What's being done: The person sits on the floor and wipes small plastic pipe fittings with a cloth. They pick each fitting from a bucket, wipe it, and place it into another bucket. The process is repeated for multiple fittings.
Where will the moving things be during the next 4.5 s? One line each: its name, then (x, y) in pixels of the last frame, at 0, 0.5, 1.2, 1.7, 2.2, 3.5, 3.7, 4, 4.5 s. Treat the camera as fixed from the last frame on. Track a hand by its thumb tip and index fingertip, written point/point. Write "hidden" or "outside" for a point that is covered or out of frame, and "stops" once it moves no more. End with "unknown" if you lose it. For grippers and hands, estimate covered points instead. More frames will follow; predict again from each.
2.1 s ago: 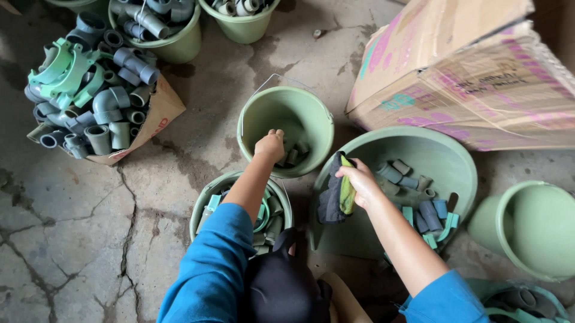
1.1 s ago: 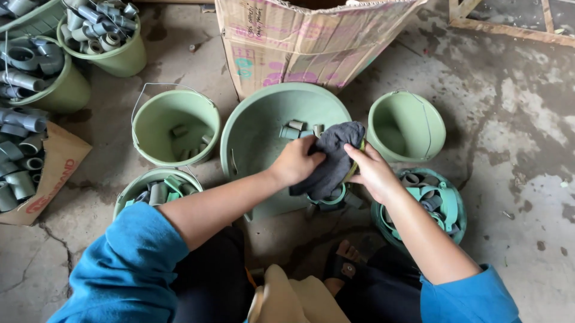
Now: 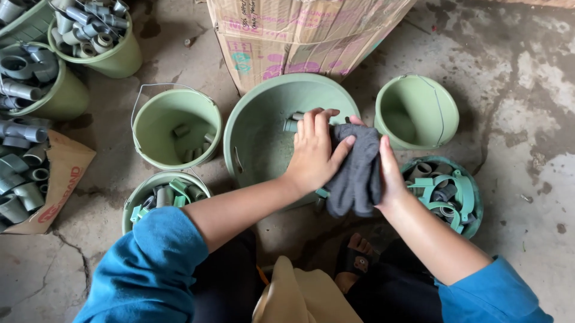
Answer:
dark gray and lime cloth: (354, 170) (383, 188) (374, 191) (385, 179) (343, 187) (338, 184) (348, 178) (343, 220) (347, 181)
blue-gray pipe fitting: hidden hidden hidden (332, 138) (326, 180) hidden hidden hidden (321, 163)
left hand: (351, 138)/(336, 114) (312, 173)/(307, 165) (320, 172)/(324, 165) (335, 149)/(338, 133) (329, 184)/(332, 174) (321, 153)/(336, 160) (325, 167)/(322, 161) (320, 211)/(320, 187) (303, 141)/(320, 154)
right hand: (383, 132)/(354, 115) (389, 153)/(374, 173) (377, 158)/(367, 177) (386, 140)/(382, 158) (339, 141)/(343, 138) (321, 178)/(325, 167) (352, 154)/(361, 148) (333, 162)/(321, 186) (361, 165)/(356, 146)

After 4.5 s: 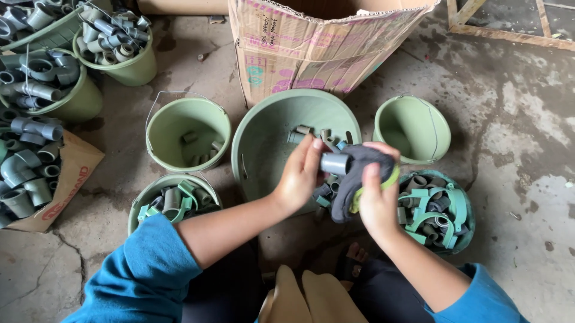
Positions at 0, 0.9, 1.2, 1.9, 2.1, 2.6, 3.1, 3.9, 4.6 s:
dark gray and lime cloth: (359, 178) (365, 165) (362, 163) (376, 176) (378, 176) (378, 179) (367, 185) (376, 215) (365, 194)
blue-gray pipe fitting: (334, 163) (332, 166) (340, 161) (348, 174) (348, 176) (336, 160) (335, 180) stops
left hand: (319, 142)/(333, 156) (343, 153)/(347, 145) (335, 177)/(337, 148) (350, 156)/(343, 185) (349, 163)/(338, 197) (323, 160)/(329, 165) (331, 162)/(312, 186) (348, 191)/(344, 168) (343, 193)/(338, 167)
right hand: (372, 163)/(367, 148) (411, 134)/(377, 123) (387, 150)/(368, 128) (351, 170)/(366, 155) (360, 174)/(369, 158) (393, 160)/(382, 133) (349, 187)/(356, 165) (349, 185)/(351, 182) (345, 187)/(361, 154)

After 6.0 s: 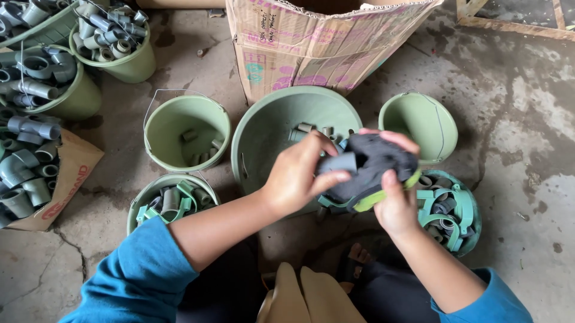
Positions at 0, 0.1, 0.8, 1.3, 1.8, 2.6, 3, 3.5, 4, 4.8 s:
dark gray and lime cloth: (376, 170) (370, 178) (379, 170) (358, 198) (353, 216) (234, 151) (218, 142) (227, 140) (234, 144) (361, 173)
blue-gray pipe fitting: (338, 164) (342, 178) (349, 175) (353, 177) (345, 186) (206, 138) hidden hidden hidden (186, 150)
left hand: (349, 178)/(332, 153) (355, 194)/(341, 167) (358, 191)/(358, 161) (354, 188)/(349, 163) (340, 206)/(349, 181) (211, 147)/(202, 134) (193, 147)/(183, 137) (193, 152)/(196, 154) (183, 148)/(186, 153) (329, 188)/(336, 169)
right hand: (392, 168)/(389, 137) (360, 174)/(370, 150) (414, 134)/(370, 133) (373, 147)/(360, 154) (343, 163)/(342, 170) (217, 118)/(224, 130) (201, 131)/(211, 125) (214, 128)/(223, 124) (217, 129)/(228, 126) (356, 162)/(367, 153)

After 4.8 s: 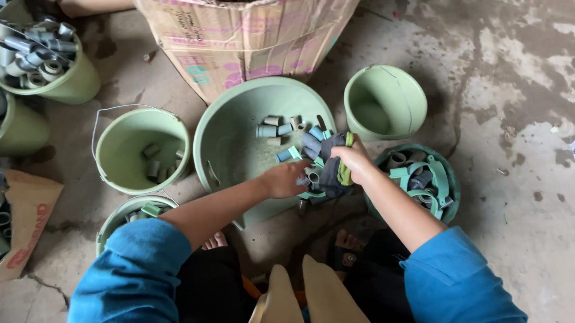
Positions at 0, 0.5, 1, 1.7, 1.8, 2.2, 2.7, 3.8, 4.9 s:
dark gray and lime cloth: (336, 165) (345, 181) (346, 179) (309, 168) (297, 182) (286, 212) (305, 200) (308, 174) (308, 191)
gray-green pipe fitting: hidden (292, 176) (288, 175) (272, 172) (262, 188) hidden hidden (290, 170) hidden
left hand: (306, 188)/(310, 166) (281, 176)/(282, 171) (290, 178)/(291, 174) (266, 186)/(265, 163) (259, 195)/(261, 178) (240, 233)/(257, 213) (292, 206)/(284, 187) (280, 144)/(284, 159) (303, 196)/(296, 190)
right hand: (329, 155)/(339, 143) (330, 171)/(337, 162) (335, 171)/(337, 163) (316, 153)/(314, 113) (300, 171)/(294, 127) (285, 188)/(279, 152) (297, 158)/(295, 163) (293, 158)/(302, 137) (293, 159)/(295, 162)

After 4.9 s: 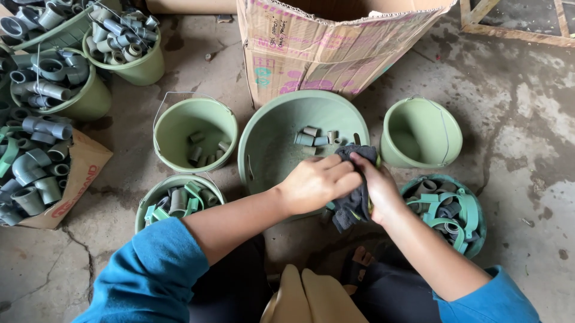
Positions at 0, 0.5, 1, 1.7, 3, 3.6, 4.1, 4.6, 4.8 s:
dark gray and lime cloth: (355, 187) (367, 168) (365, 180) (381, 174) (358, 182) (359, 203) (378, 182) (374, 180) (359, 185)
gray-green pipe fitting: hidden (343, 179) (355, 184) (346, 165) (336, 181) (340, 169) (329, 164) (342, 183) (338, 187)
left hand: (358, 184)/(349, 180) (347, 159)/(347, 176) (355, 193)/(355, 173) (346, 172)/(337, 157) (338, 165)/(330, 174) (343, 179)/(341, 161) (331, 177)/(336, 153) (346, 190)/(349, 174) (337, 165)/(335, 190)
right hand: (348, 155)/(346, 159) (347, 173)/(363, 147) (368, 147)/(365, 152) (363, 172)/(372, 150) (349, 180)/(351, 168) (346, 177)/(351, 166) (367, 176)/(373, 147) (356, 183)/(367, 160) (354, 180)/(352, 171)

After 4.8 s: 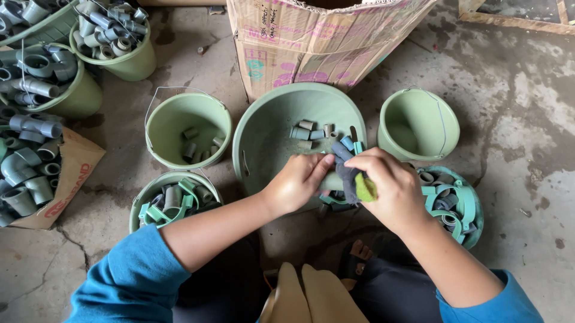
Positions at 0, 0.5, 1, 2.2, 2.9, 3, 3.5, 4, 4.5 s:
dark gray and lime cloth: (354, 179) (361, 195) (363, 211) (372, 161) (302, 171) (274, 159) (213, 142) (221, 141) (285, 155)
gray-green pipe fitting: (332, 181) (334, 185) (333, 190) (350, 177) (261, 134) (222, 132) hidden hidden hidden
left hand: (331, 159)/(330, 184) (337, 181)/(329, 175) (343, 206)/(336, 184) (356, 183)/(346, 173) (263, 145)/(263, 122) (231, 141)/(225, 126) (203, 144)/(193, 141) (199, 142)/(189, 137) (238, 135)/(234, 129)
right hand: (349, 174)/(346, 165) (342, 191)/(349, 162) (341, 195)/(342, 173) (375, 134)/(378, 138) (293, 135)/(293, 143) (258, 128)/(264, 138) (195, 133)/(204, 127) (208, 132)/(215, 125) (275, 137)/(283, 134)

